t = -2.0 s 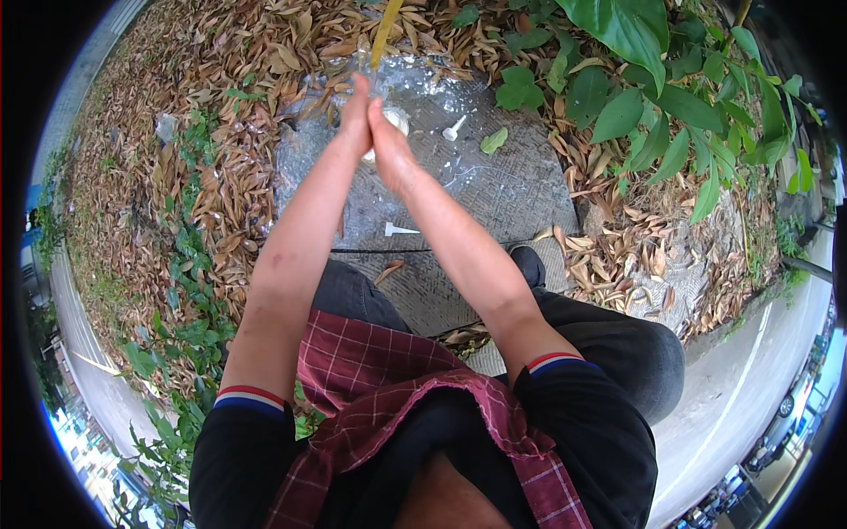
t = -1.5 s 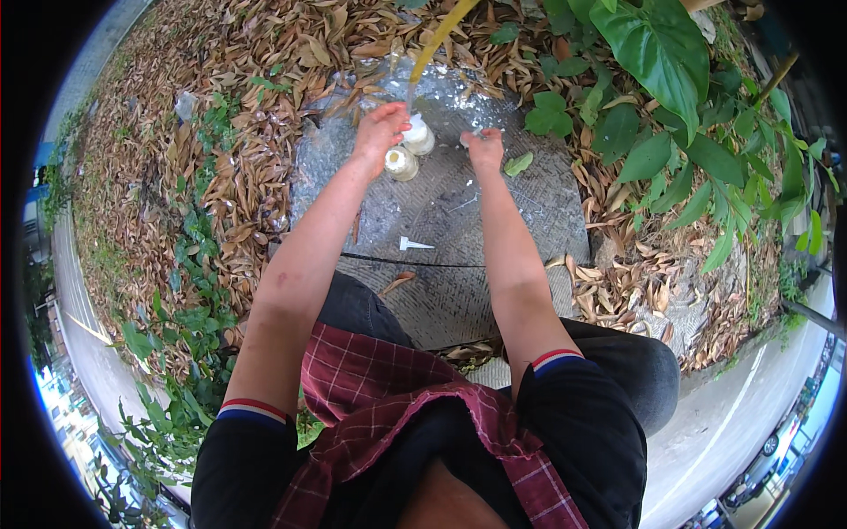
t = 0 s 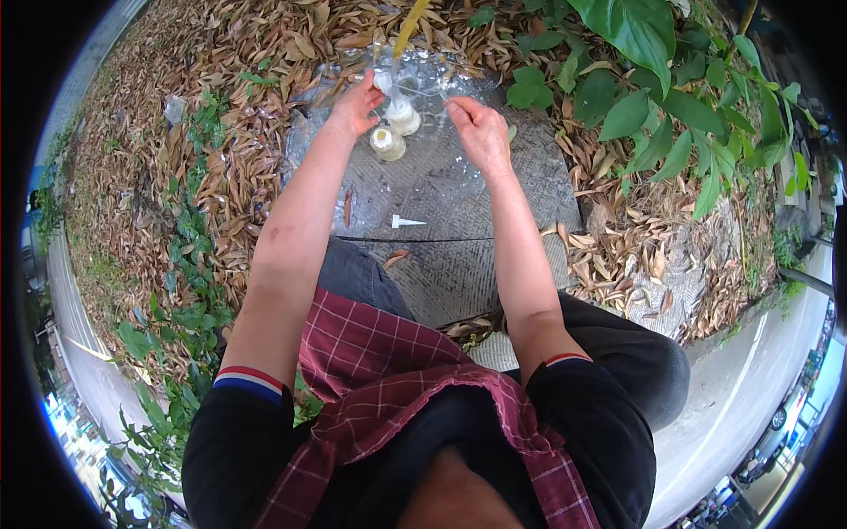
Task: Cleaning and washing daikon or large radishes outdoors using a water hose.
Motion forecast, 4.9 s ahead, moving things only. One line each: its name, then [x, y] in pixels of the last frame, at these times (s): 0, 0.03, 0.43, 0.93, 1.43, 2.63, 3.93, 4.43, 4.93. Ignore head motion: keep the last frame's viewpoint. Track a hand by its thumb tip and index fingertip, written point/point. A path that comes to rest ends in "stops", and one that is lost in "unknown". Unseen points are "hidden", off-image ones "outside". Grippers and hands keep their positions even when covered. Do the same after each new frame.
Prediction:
white pointed nozzle cap: [383, 82] [382, 82] [378, 77] [396, 81] [412, 86] [387, 77] [395, 81] [400, 87] [375, 81]
left hand: [369, 68]/[383, 84] [369, 67]/[382, 84] [365, 63]/[375, 77] [381, 64]/[385, 78] [401, 71]/[398, 83] [391, 85]/[395, 75] [393, 91]/[399, 83] [403, 92]/[414, 85] [365, 78]/[376, 78]
right hand: [454, 108]/[452, 102] [450, 108]/[449, 103] [429, 98]/[433, 98] [411, 94]/[416, 95] [415, 94]/[418, 102] [449, 111]/[448, 103] [417, 95]/[419, 87] [417, 64]/[406, 75] [435, 112]/[432, 100]

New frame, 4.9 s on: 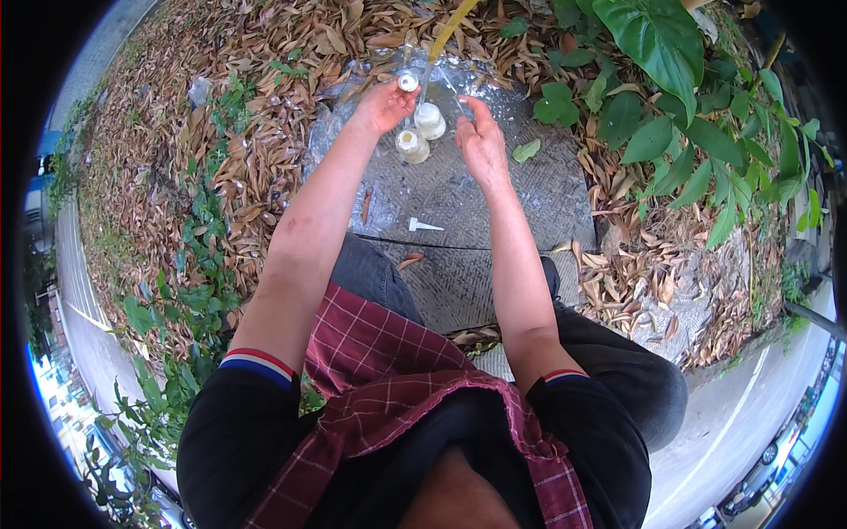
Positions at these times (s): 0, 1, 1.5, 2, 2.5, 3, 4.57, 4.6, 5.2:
white pointed nozzle cap: [408, 82] [404, 81] [397, 83] [397, 81] [412, 83] [403, 80] [387, 68] [386, 68] [396, 73]
thin metal wire: [450, 86] [427, 87] [417, 88] [423, 85] [437, 88] [428, 88] [415, 82] [415, 81] [423, 86]
left hand: [398, 78]/[408, 79] [391, 74]/[396, 79] [388, 72]/[395, 78] [384, 73]/[392, 75] [405, 80]/[412, 84] [395, 80]/[408, 80] [377, 59]/[391, 53] [377, 58]/[390, 52] [386, 64]/[392, 58]
right hand: [466, 120]/[463, 108] [417, 71]/[422, 71] [431, 94]/[435, 91] [443, 95]/[439, 91] [455, 97]/[450, 93] [445, 99]/[445, 96] [424, 102]/[423, 100] [425, 101]/[423, 100] [437, 103]/[436, 105]

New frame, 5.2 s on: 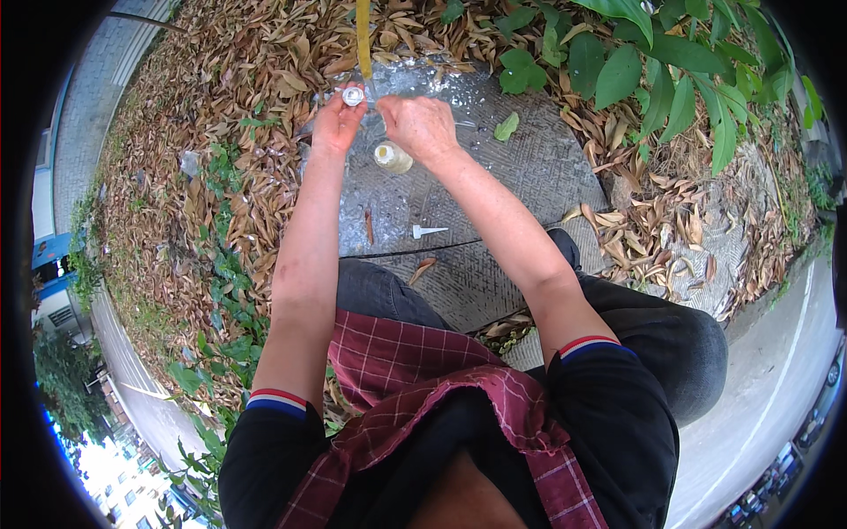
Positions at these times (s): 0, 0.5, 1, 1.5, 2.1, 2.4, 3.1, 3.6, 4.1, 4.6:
white pointed nozzle cap: [352, 95] [362, 94] [383, 98] [385, 103] [370, 95] [369, 99] [380, 101] [390, 84] [349, 109] [361, 119]
thin metal wire: [371, 102] [386, 98] hidden hidden hidden [396, 112] hidden hidden [447, 115] hidden
left hand: [339, 90]/[343, 83] [347, 93]/[356, 88] [370, 89]/[379, 90] [390, 86]/[394, 88] [367, 85]/[373, 76] [369, 83]/[369, 87] [375, 82]/[378, 89] [379, 78]/[391, 71] [334, 87]/[349, 84] [362, 108]/[359, 102]
right hand: [390, 112]/[391, 115] [407, 111]/[406, 114] [402, 108]/[402, 110] [410, 100]/[413, 105] [395, 112]/[389, 101] [401, 108]/[411, 99] [399, 109]/[409, 96] [405, 88]/[408, 85] [463, 130]/[464, 127] [382, 81]/[381, 80]

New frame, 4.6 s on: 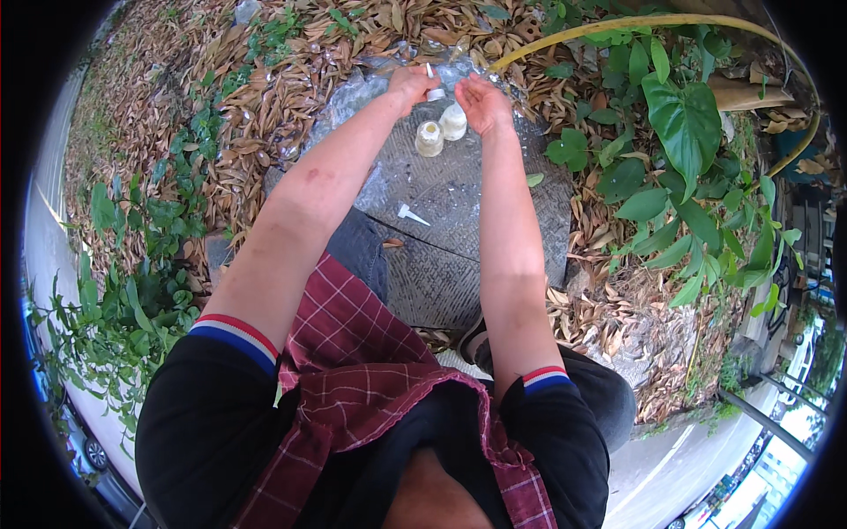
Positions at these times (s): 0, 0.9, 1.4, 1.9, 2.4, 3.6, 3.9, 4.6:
white pointed nozzle cap: [434, 90] [441, 241] stops
white plastic squeeze bottle: [453, 122] [453, 122] [453, 122] [463, 110] [357, 70] [262, 22] [310, 36] [310, 4]
yellowish translucent squeeze bottle: [429, 138] [429, 138] [429, 138] [405, 122] [258, 86] [177, 145] hidden hidden
left hand: [440, 82]/[439, 76] [453, 68]/[465, 77] [385, 114]/[368, 99] [428, 135]/[395, 123] [270, 98]/[251, 79] [188, 135]/[169, 133] [198, 174]/[185, 164] [182, 154]/[162, 160]
right hand: [474, 76]/[471, 74] [461, 74]/[456, 78] [473, 136]/[490, 104] [456, 136]/[468, 112] [365, 88]/[376, 55] [271, 15]/outside [323, 47]/[328, 21] [319, 10]/outside

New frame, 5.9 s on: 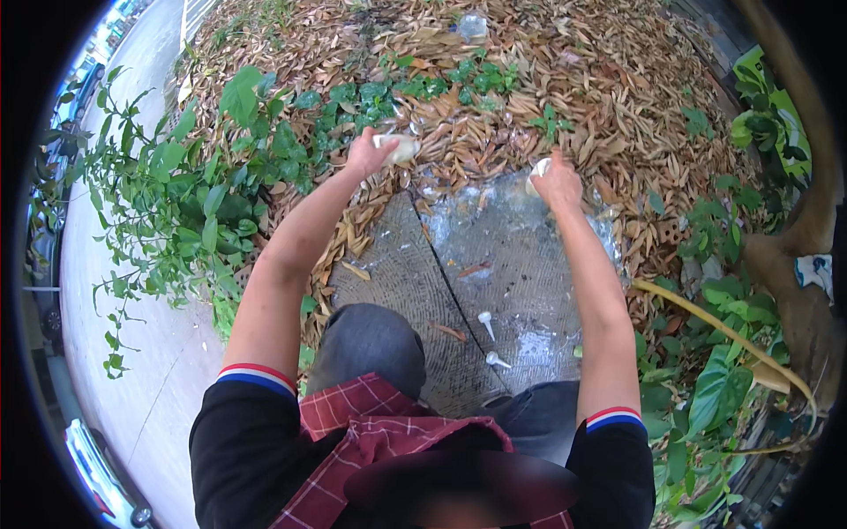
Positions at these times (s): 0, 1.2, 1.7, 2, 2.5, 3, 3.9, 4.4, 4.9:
white plastic squeeze bottle: [540, 173] [579, 269] [570, 265] [570, 277] [572, 277] [583, 276] [605, 289] [599, 281] [603, 287]
yellowish translucent squeeze bottle: [396, 147] [579, 246] [557, 252] [541, 264] [527, 298] stops
left hand: [396, 144]/[383, 137] [548, 245]/[578, 219] [537, 270]/[546, 226] [523, 286]/[530, 242] [569, 268]/[578, 258] [582, 265]/[582, 260] [606, 281]/[605, 270] stops
right hand: [536, 162]/[558, 150] [559, 277]/[583, 262] [555, 275]/[579, 264] [557, 285]/[577, 275] [563, 288]/[585, 272] [583, 290]/[599, 275] [603, 301]/[623, 294] [583, 290]/[611, 285] [584, 292]/[617, 291]

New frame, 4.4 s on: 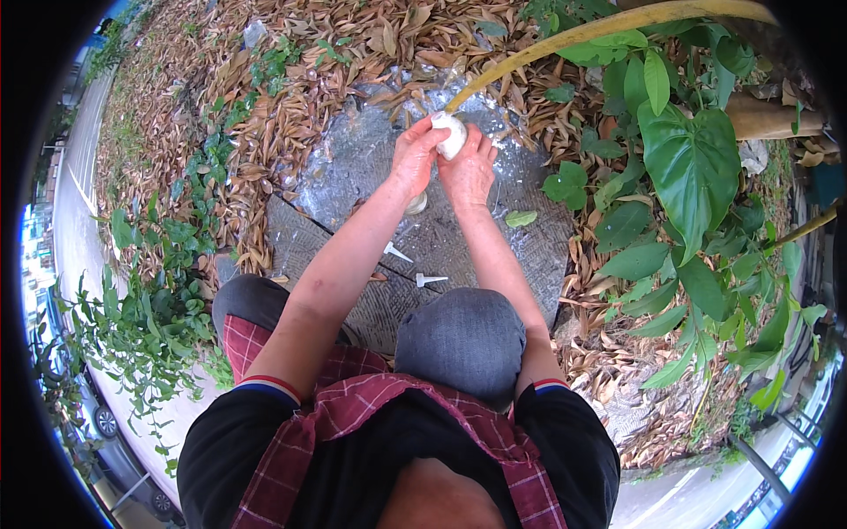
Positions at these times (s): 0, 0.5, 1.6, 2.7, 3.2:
white plastic squeeze bottle: [449, 135] [454, 137] [446, 148] [445, 176] [448, 178]
left hand: [446, 132]/[446, 116] [440, 130]/[446, 114] [431, 135]/[440, 124] [442, 141]/[459, 135] [443, 138]/[455, 135]
right hand: [443, 155]/[471, 129] [442, 156]/[475, 130] [429, 168]/[464, 139] [444, 195]/[431, 156] [459, 188]/[427, 156]

